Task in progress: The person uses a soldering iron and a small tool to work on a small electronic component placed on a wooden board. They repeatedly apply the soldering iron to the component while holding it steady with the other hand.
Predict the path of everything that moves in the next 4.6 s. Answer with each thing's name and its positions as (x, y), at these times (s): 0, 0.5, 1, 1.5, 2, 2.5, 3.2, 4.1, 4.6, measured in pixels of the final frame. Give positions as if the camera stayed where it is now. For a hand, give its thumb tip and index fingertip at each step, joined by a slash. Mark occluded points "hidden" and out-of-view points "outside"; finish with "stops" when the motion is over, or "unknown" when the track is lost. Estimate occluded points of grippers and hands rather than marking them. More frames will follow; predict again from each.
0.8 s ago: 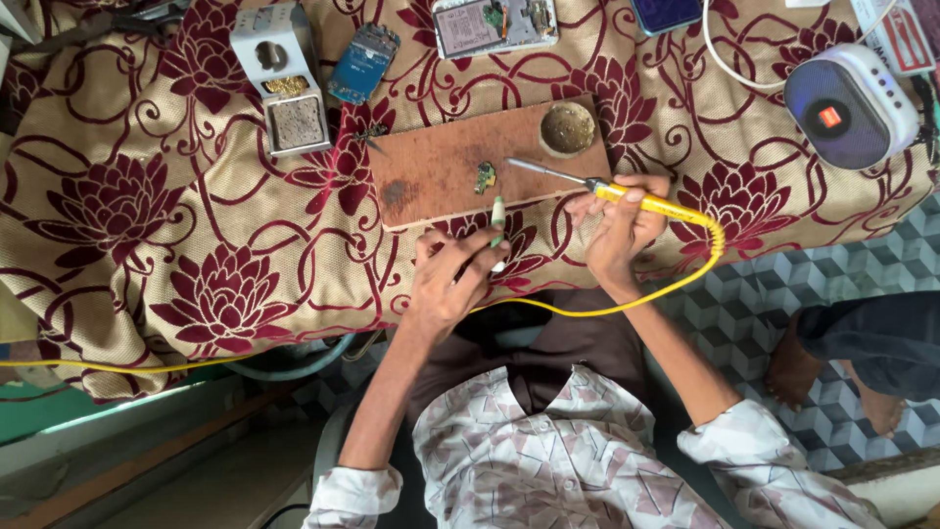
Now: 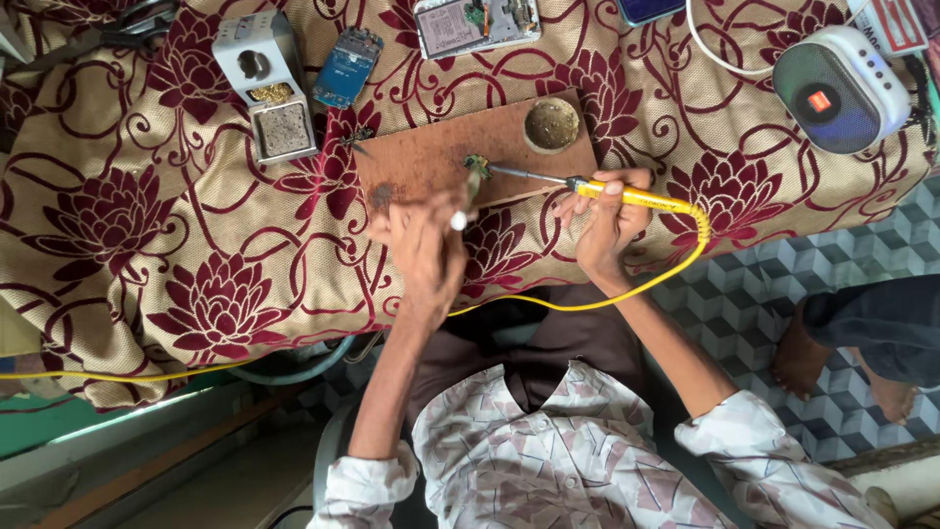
yellow soldering iron: (590, 187) (582, 187) (586, 188) (583, 175) (583, 177) (577, 180) stops
green and white screwdriver: (468, 195) (447, 198) (438, 204) (458, 209) (437, 206) (413, 203) (411, 177) stops
left hand: (449, 224)/(461, 201) (432, 218)/(444, 205) (428, 214)/(432, 204) (441, 221)/(444, 210) (425, 212)/(421, 206) (404, 228)/(424, 212) (412, 249)/(432, 208) (315, 367)/(316, 359) (346, 314)/(341, 304)
right hand: (613, 186)/(600, 181) (606, 187)/(595, 181) (609, 182)/(597, 180) (606, 172)/(592, 166) (609, 177)/(596, 171) (597, 175)/(585, 171) (593, 172)/(580, 172) (594, 176)/(590, 180) (597, 178)/(595, 180)

